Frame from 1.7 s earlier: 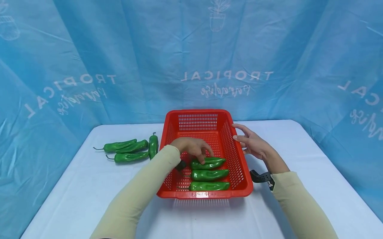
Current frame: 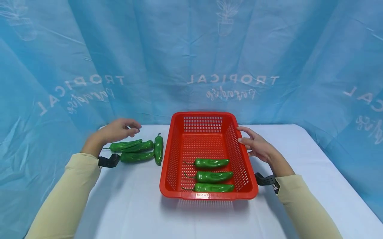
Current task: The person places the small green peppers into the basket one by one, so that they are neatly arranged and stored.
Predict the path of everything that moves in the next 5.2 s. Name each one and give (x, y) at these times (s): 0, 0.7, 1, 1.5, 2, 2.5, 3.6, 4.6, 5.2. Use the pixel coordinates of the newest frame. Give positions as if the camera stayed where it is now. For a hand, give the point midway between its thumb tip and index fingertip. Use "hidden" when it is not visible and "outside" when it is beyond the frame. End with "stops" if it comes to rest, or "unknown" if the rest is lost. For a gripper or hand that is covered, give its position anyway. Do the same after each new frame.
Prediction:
green pepper: (136, 157) (142, 157) (140, 161) (137, 166) (138, 173) (139, 174) (136, 158) (161, 141) (176, 131)
left hand: (140, 131) (139, 156) (137, 160) (137, 167) (140, 169) (146, 174) (139, 158) (159, 144) (178, 134)

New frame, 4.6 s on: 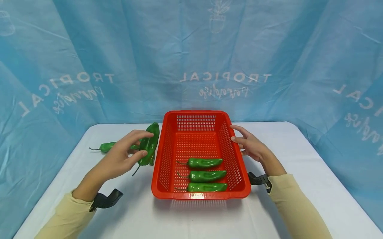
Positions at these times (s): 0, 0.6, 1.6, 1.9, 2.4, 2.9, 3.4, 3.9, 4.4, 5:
green pepper: (148, 144) (165, 132) (197, 139) (199, 144) (205, 149) (203, 153) stops
left hand: (150, 145) (170, 134) (203, 141) (204, 146) (209, 150) (207, 153) (207, 153) (207, 154) (206, 153) (186, 133)

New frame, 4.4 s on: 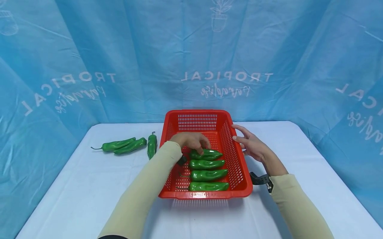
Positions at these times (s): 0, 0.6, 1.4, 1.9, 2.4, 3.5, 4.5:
green pepper: (152, 147) (152, 147) (152, 147) (152, 147) (149, 151) (144, 143) (133, 130)
left hand: (208, 153) (187, 132) (124, 151) (145, 147) (151, 150) (151, 146) (142, 129)

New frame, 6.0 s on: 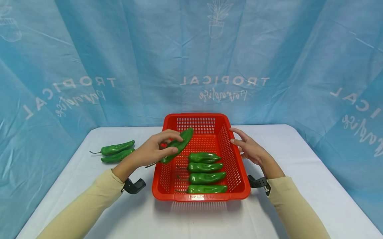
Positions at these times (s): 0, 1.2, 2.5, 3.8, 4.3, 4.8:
green pepper: (177, 146) (198, 135) (206, 145) (206, 148) stops
left hand: (181, 147) (200, 135) (210, 144) (206, 146) (206, 147) (201, 141)

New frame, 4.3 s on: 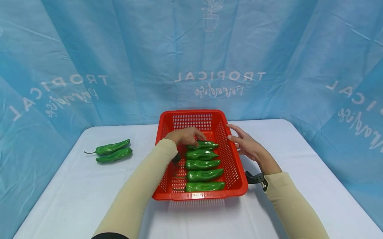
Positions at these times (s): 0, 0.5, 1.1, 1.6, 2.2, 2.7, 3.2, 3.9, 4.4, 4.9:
green pepper: (115, 155) (115, 155) (115, 155) (115, 155) (115, 156) (117, 160) (116, 167) (116, 170) (117, 175) (115, 176)
left hand: (203, 144) (198, 138) (153, 143) (131, 151) (119, 156) (121, 155) (116, 165) (112, 162) (123, 167) (123, 172)

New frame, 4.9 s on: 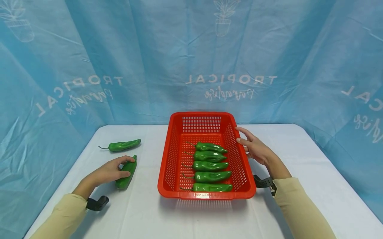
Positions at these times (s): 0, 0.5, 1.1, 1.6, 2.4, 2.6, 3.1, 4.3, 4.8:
green pepper: (127, 173) (119, 161) (120, 142) (130, 138) (180, 120) (193, 122) (208, 130) (209, 137) (210, 139)
left hand: (134, 169) (122, 156) (120, 136) (130, 132) (183, 119) (196, 121) (210, 127) (213, 136) (214, 139)

